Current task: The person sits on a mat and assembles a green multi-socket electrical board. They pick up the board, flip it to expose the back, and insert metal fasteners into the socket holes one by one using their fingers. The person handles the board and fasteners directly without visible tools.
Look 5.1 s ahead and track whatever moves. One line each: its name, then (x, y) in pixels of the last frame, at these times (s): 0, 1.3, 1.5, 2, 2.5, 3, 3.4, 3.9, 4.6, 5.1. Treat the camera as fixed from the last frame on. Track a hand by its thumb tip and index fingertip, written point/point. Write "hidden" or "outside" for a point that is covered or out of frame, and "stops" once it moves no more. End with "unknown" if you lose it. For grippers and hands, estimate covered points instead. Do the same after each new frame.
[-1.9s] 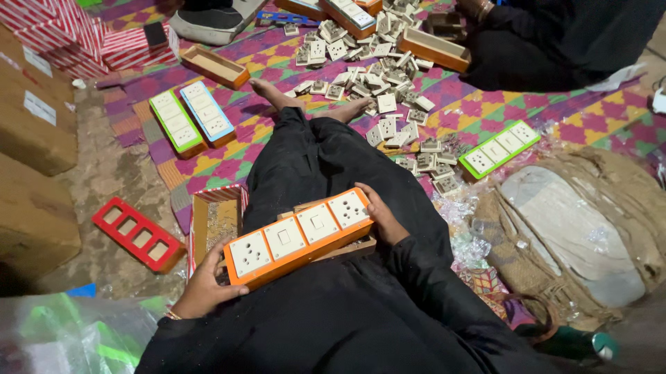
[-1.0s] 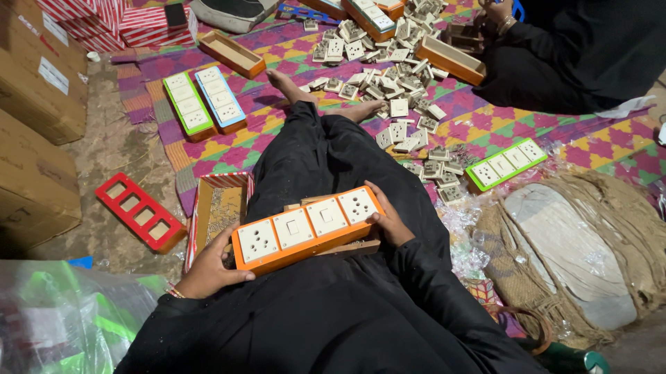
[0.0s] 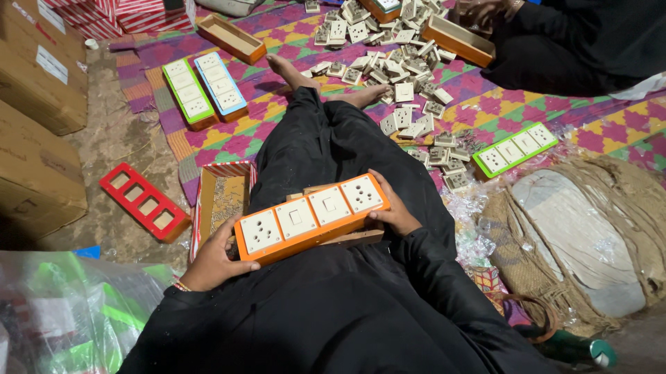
orange switchboard: (312, 218) (294, 232) (293, 234) (261, 219) (161, 89) (141, 101) (138, 109) (213, 115) stops
wooden two-compartment screw tray: (354, 237) (354, 237) (354, 237) (329, 253) (321, 231) (317, 219) (311, 223) (323, 228) (345, 211) (350, 201)
left hand: (257, 266)/(241, 212) (274, 284)/(262, 225) (279, 284)/(269, 223) (268, 281)/(248, 217) (203, 192)/(155, 162) (176, 180)/(130, 177) (173, 177)/(133, 175) (194, 188)/(173, 180) (258, 234)/(256, 237) (251, 239)/(250, 240)
right hand: (369, 215)/(370, 171) (364, 230)/(365, 189) (362, 233)/(364, 191) (384, 213)/(369, 190) (352, 226)/(358, 194) (344, 209)/(344, 189) (333, 206)/(331, 197) (343, 208)/(341, 209) (376, 199)/(375, 189) (381, 199)/(385, 189)

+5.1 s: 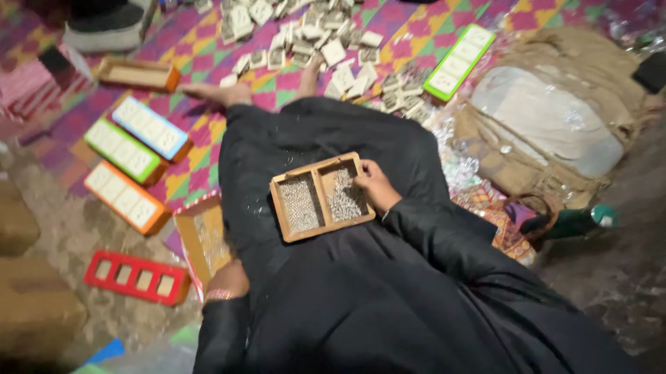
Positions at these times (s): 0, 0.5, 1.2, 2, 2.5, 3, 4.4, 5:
wooden two-compartment screw tray: (322, 196) (312, 187) (344, 175) (335, 173) (329, 162) (342, 175) (318, 172) (317, 165)
left hand: (238, 271)/(238, 270) (224, 204)/(210, 187) (276, 187)/(266, 191) (279, 180)/(276, 181) (277, 179)/(271, 178) (277, 161)/(268, 152) (284, 182)/(282, 183) (287, 175)/(287, 179)
right hand: (352, 182)/(353, 167) (348, 173)/(342, 165) (384, 166)/(386, 149) (373, 172)/(378, 157) (371, 163)/(374, 141) (370, 172)/(378, 149) (347, 148)/(348, 147) (344, 143)/(342, 143)

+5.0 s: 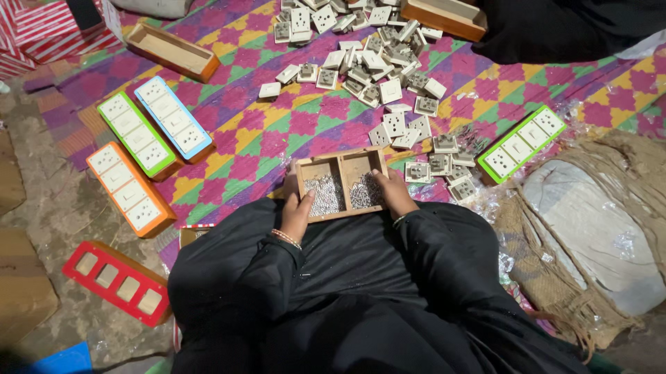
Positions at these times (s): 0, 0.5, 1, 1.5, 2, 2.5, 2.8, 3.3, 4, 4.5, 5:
wooden two-compartment screw tray: (342, 185) (355, 196) (358, 192) (358, 198) (353, 199) (354, 194) (349, 194) (319, 182) (334, 196) stops
green socket faceplate: (522, 143) (522, 143) (522, 143) (522, 143) (522, 143) (522, 143) (522, 143) (522, 143) (522, 143) (532, 168) (539, 168)
wooden switchboard base box: (489, 173) (489, 173) (489, 173) (489, 173) (489, 173) (489, 173) (489, 173) (489, 173) (489, 173) (505, 168) (511, 165)
left hand: (312, 191)/(310, 194) (318, 208)/(305, 187) (311, 208)/(301, 191) (311, 209)/(299, 192) (314, 208)/(304, 187) (313, 215)/(302, 188) (315, 210)/(308, 201) (295, 194)/(285, 196) (307, 198)/(300, 201) (314, 264)/(307, 261) (303, 264)/(320, 264)
right hand: (375, 170)/(372, 168) (385, 181)/(384, 184) (388, 186)/(385, 181) (388, 192)/(386, 182) (383, 190)/(378, 185) (383, 190)/(377, 190) (379, 191)/(378, 182) (370, 208)/(375, 201) (382, 189)/(399, 171) (494, 173)/(555, 173) (507, 172)/(564, 173)

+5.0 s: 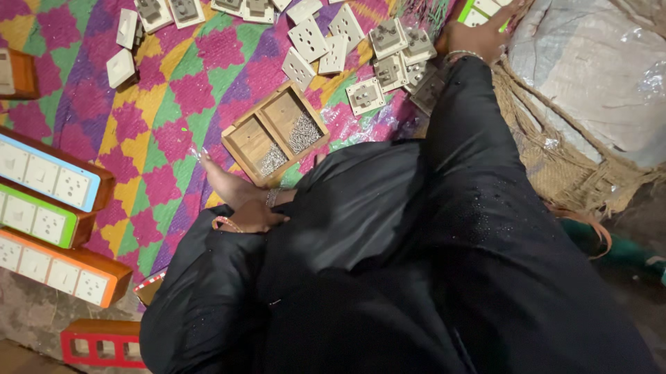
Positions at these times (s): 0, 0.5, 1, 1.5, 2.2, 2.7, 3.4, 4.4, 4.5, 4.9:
red-and-white striped cardboard box: (150, 288) (150, 288) (150, 288) (150, 288) (150, 288) (150, 288) (175, 360) (173, 273) (183, 268) (191, 282)
green socket faceplate: (487, 12) (458, 14) (296, 217) outside outside outside outside outside outside outside
wooden switchboard base box: (453, 21) (430, 29) (297, 198) (333, 326) outside (291, 353) (283, 353) (378, 318) (380, 318) (387, 316)
left hand: (271, 228)/(289, 220) (273, 173)/(267, 178) (187, 232)/(224, 204) outside/(230, 357) outside outside/(290, 373) outside (138, 287)/(138, 284) (132, 268)/(135, 266) (187, 268)/(167, 270)
right hand: (455, 25)/outside (441, 52)/outside (389, 232)/(374, 176) (410, 370)/(367, 368) outside outside outside outside/(355, 370) outside/(354, 366) outside/(350, 353)

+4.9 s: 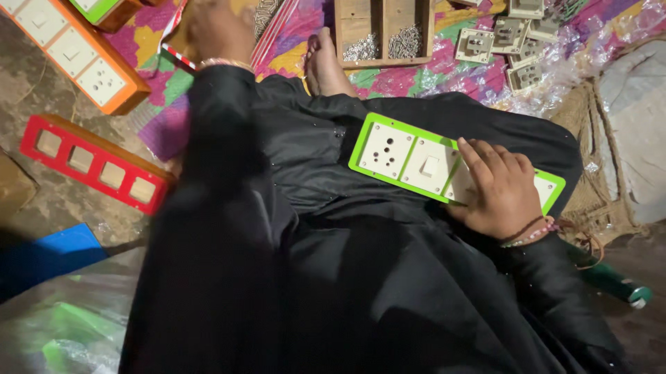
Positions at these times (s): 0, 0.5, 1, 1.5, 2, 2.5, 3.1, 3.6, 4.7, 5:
red-and-white striped cardboard box: (250, 29) (248, 7) stops
green socket faceplate: (455, 170) (458, 173) (479, 189) (467, 178) (479, 180) (473, 184) (487, 183) (480, 183) (464, 181) (459, 182)
wooden switchboard base box: (471, 152) (478, 155) (485, 158) (482, 154) (501, 160) (495, 162) (494, 156) (492, 159) (477, 158) (473, 158)
left hand: (247, 12)/(222, 0) (360, 91)/(351, 77) (395, 142)/(401, 125) (386, 145)/(390, 120) (419, 189)/(474, 141) (411, 194)/(463, 149) (423, 197)/(474, 152) (425, 199)/(464, 147) (438, 202)/(481, 164) (434, 205)/(481, 166)
right hand: (449, 204)/(461, 139) (455, 208)/(470, 145) (475, 225)/(505, 169) (569, 215)/(581, 208) (575, 216)/(585, 210) (562, 214)/(573, 208) (489, 221)/(522, 167) (513, 209)/(534, 178) (573, 193)/(549, 188) (549, 192)/(551, 193)

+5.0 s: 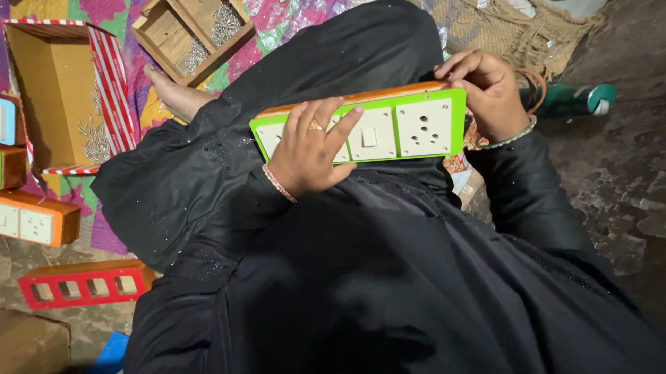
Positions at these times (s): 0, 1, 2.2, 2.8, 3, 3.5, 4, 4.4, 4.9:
green socket faceplate: (359, 131) (356, 135) (191, 95) (181, 117) (188, 129) (212, 138) (246, 132) (301, 169) (303, 132)
wooden switchboard base box: (359, 98) (359, 101) (374, 128) outside outside outside outside stops
left hand: (352, 165)/(357, 108) (353, 167)/(366, 106) (214, 137)/(134, 80) (208, 168)/(154, 96) (198, 177)/(167, 100) (185, 169)/(219, 120) (256, 182)/(200, 108) (312, 190)/(279, 116) (208, 150)/(204, 141)
right hand: (452, 82)/(454, 81) (441, 96)/(443, 84) (385, 157)/(350, 105) (464, 23)/outside (463, 26)/outside (460, 12)/outside (449, 18)/outside (355, 181)/(294, 136) (347, 164)/(320, 110)

